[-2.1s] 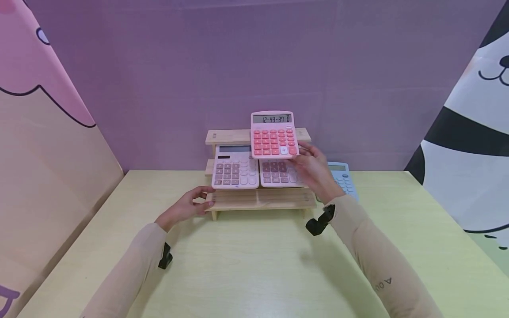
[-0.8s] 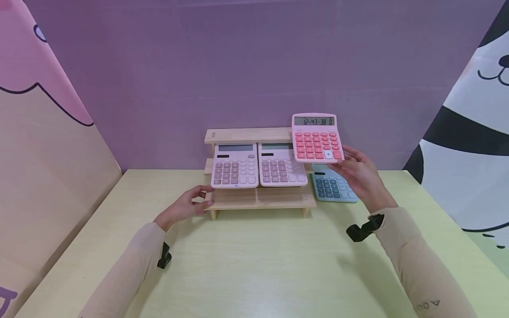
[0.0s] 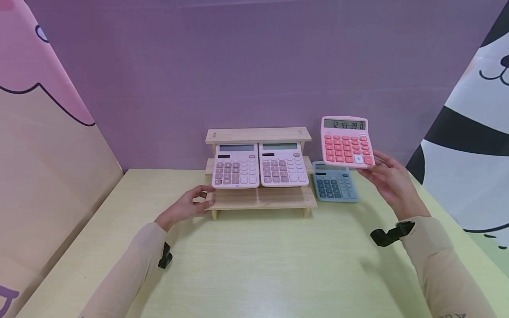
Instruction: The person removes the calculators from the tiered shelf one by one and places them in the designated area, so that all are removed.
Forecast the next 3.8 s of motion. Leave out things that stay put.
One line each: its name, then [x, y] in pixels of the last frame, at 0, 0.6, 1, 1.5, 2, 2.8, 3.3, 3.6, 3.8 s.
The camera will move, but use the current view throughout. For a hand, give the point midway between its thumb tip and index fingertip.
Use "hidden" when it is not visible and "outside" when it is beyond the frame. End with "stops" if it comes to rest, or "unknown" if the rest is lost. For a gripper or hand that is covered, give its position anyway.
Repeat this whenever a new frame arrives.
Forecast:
pink calculator with coral keys: [347, 142] [363, 157] [369, 167] [375, 174] [380, 178] [380, 184] [379, 184] hidden hidden
right hand: [375, 155] [391, 168] [395, 178] [402, 185] [406, 189] [405, 194] [405, 193] unknown

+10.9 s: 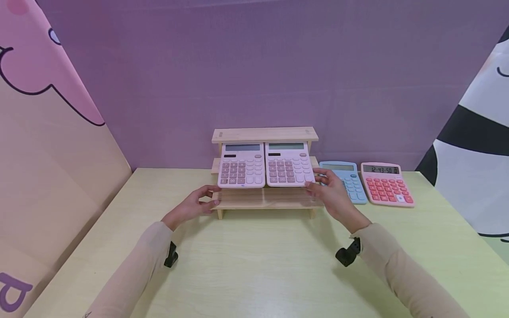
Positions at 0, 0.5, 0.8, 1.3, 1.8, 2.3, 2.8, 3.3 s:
pale pink calculator: [289, 164] [289, 165] [289, 165] [291, 166] [292, 167] [294, 167] [307, 166] [322, 167]
right hand: [316, 176] [317, 176] [318, 176] [319, 178] [321, 180] [324, 180] [336, 180] [350, 181]

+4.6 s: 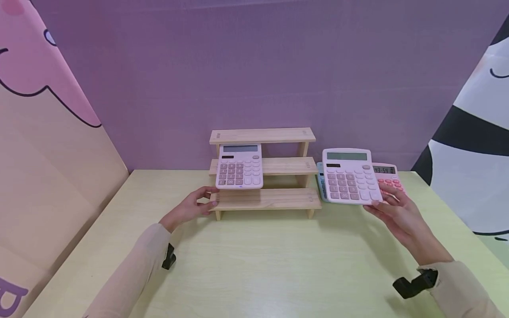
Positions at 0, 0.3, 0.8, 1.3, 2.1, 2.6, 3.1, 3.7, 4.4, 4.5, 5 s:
pale pink calculator: hidden [353, 184] [353, 194] [353, 203] [353, 212] stops

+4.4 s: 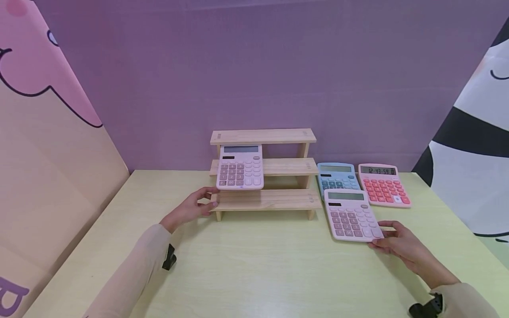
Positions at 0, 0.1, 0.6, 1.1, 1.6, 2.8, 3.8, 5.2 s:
right hand: [381, 230] [381, 230] [382, 229] [385, 225] [377, 214] [326, 204] [286, 193] [269, 180]

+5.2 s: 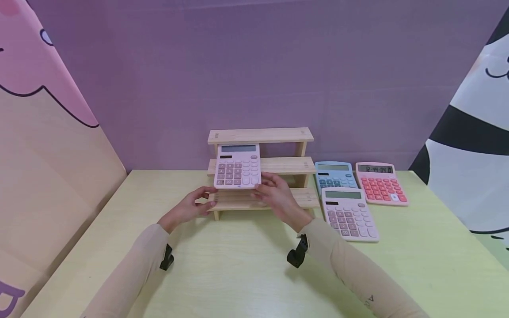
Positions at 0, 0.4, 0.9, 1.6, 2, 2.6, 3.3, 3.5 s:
pale pink calculator: [238, 166] [238, 166] [238, 167] [241, 168] [243, 170] [246, 171] [260, 173] [266, 174]
right hand: [267, 179] [267, 178] [267, 178] [270, 181] [272, 182] [277, 184] [291, 187] [296, 188]

